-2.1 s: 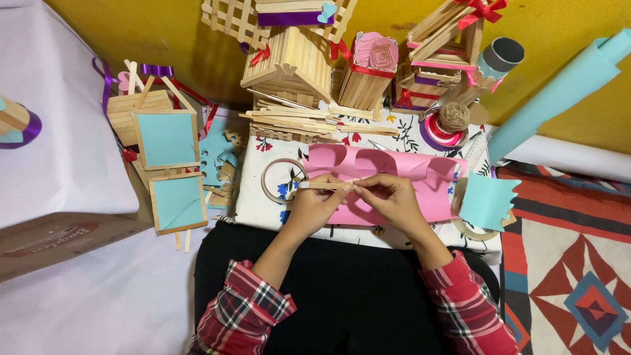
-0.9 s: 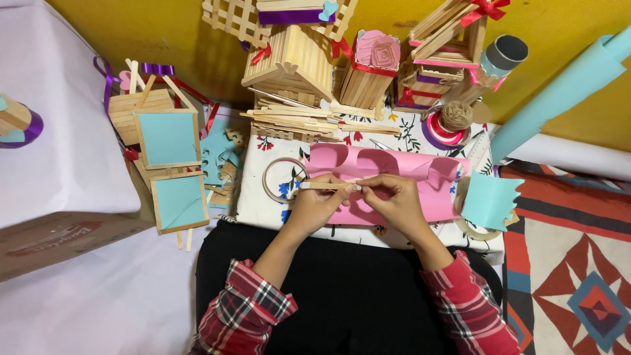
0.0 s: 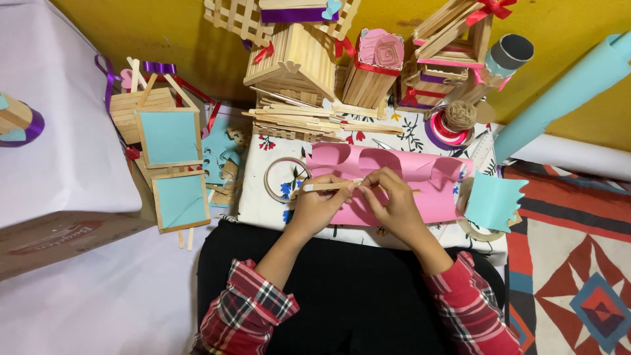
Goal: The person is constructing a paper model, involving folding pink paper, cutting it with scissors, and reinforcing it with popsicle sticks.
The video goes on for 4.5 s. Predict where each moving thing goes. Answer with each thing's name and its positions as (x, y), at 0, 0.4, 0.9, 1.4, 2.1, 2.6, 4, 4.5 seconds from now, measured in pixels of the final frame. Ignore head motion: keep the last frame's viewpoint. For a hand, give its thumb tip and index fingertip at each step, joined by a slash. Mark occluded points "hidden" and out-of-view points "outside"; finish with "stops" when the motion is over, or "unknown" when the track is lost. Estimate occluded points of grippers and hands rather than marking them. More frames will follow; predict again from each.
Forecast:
wooden popsicle stick: (330, 185) (331, 178) (345, 179) (358, 193) (356, 192) (357, 193) (349, 199) (346, 198)
pink paper sheet with cutouts: (383, 184) (384, 182) (390, 185) (391, 194) (392, 185) stops
left hand: (348, 190)/(349, 192) (345, 188)/(346, 187) (346, 191)/(361, 186) (352, 212)/(351, 226) (358, 201)/(355, 204) (359, 203)/(355, 207) (354, 197)/(355, 200) (344, 181)/(347, 183)
right hand: (361, 188)/(362, 187) (387, 172)/(388, 172) (482, 158)/(467, 152) (368, 180)/(366, 176) (365, 194)/(365, 183) (368, 196)/(367, 183) (384, 179)/(382, 182) (401, 173)/(404, 168)

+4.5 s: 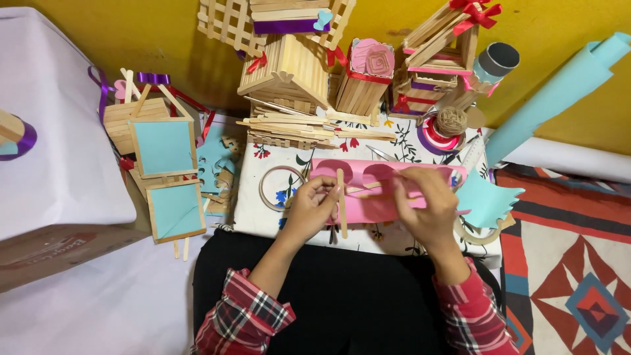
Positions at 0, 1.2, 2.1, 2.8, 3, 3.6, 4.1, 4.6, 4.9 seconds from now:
wooden popsicle stick: (342, 203) (351, 213) (375, 221) (368, 216) stops
wooden popsicle stick: (385, 195) (385, 195) (385, 195) (393, 191) (392, 189) (413, 203) (421, 177) (410, 205) (408, 205)
left hand: (340, 187)/(343, 189) (334, 226)/(339, 213) (368, 227)/(371, 217) (380, 243)/(375, 215) (382, 243)/(376, 216) (378, 243)/(384, 219) stops
right hand: (396, 178)/(397, 173) (379, 221)/(378, 216) (394, 232)/(395, 227) (397, 207)/(398, 185) (402, 197)/(401, 193) (418, 195)/(413, 198) (431, 168)/(428, 170) (419, 194)/(413, 197) (419, 194)/(413, 195)

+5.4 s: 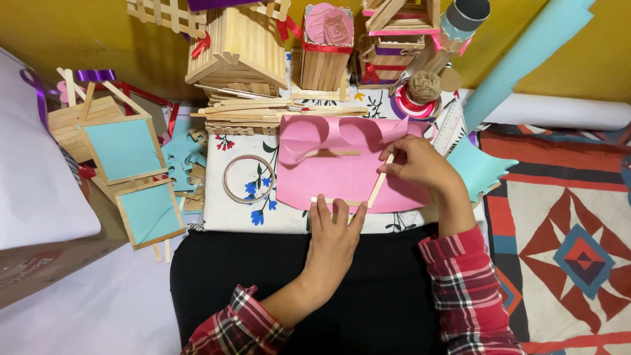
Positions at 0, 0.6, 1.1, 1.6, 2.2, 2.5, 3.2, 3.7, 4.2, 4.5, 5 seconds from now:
right hand: (383, 172)/(383, 157) (408, 144)/(398, 140) (395, 164)/(396, 150) (393, 167)/(398, 157) (393, 168)/(399, 157) (392, 168)/(397, 157) (395, 166)/(396, 155) (397, 162)/(396, 154) (387, 171)/(396, 154) (390, 170)/(398, 154) (397, 158)/(403, 155)

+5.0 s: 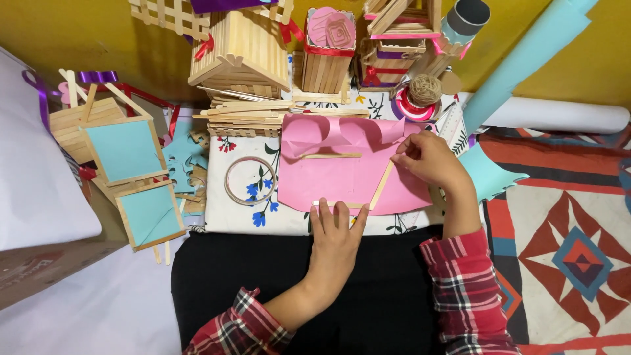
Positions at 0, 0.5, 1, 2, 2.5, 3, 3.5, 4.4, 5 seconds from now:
wooden popsicle stick: (383, 182) (382, 182) (382, 182) (376, 184) (349, 180) stops
wooden popsicle stick: (331, 156) (331, 156) (331, 156) (331, 156) (315, 159) (310, 169) (309, 171) (304, 177) (302, 181)
left hand: (344, 234)/(360, 203) (343, 233)/(360, 203) (343, 233)/(361, 203) (340, 233)/(358, 204) (341, 236)/(357, 207) (345, 236)/(356, 203) (346, 235)/(354, 204) (347, 235)/(350, 212) (348, 235)/(347, 218)
right hand: (397, 160)/(403, 157) (398, 175)/(399, 156) (390, 172)/(399, 156) (386, 174)/(392, 151) (328, 162)/(331, 159) (315, 170)/(314, 170) (313, 170)/(311, 169) (307, 177)/(310, 180) (306, 182)/(310, 184)

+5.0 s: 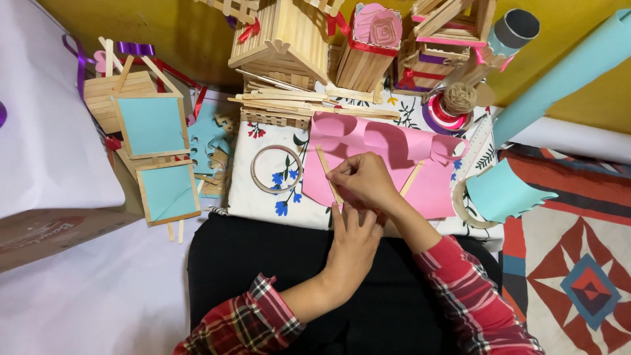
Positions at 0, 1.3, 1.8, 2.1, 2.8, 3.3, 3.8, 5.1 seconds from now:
left hand: (368, 235)/(369, 217) (369, 236)/(371, 215) (367, 232)/(372, 212) (366, 235)/(367, 215) (367, 232)/(371, 212) (366, 235)/(366, 218) (366, 234)/(370, 213) (340, 201)/(353, 191)
right hand: (332, 176)/(335, 179) (331, 175)/(334, 177) (321, 183)/(316, 163) (324, 168)/(326, 159) (326, 174)/(326, 159) (324, 172)/(324, 159) (328, 183)/(320, 163) (397, 208)/(396, 204)

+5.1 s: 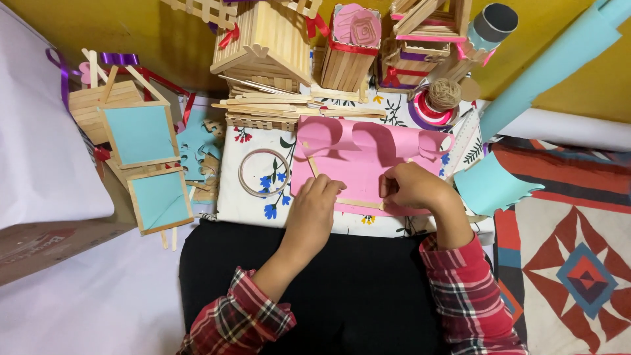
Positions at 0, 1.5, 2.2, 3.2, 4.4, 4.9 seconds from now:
wooden popsicle stick: (356, 203) (360, 204) (356, 211) (357, 178) (345, 152) (342, 158)
wooden popsicle stick: hidden (401, 184) (413, 199) (425, 158) (410, 117) (406, 128)
wooden popsicle stick: (314, 170) (320, 176) (322, 161) (313, 133) (294, 115) (296, 119)
left hand: (331, 198)/(343, 188) (332, 194)/(312, 175) (327, 191)/(322, 169) (325, 178)/(327, 176) (310, 157)/(308, 142) (308, 154)/(305, 143)
right hand: (388, 204)/(387, 199) (398, 178)/(409, 176) (421, 185)/(421, 184) (441, 142)/(453, 126) (374, 158)/(374, 162) (375, 159)/(376, 165)

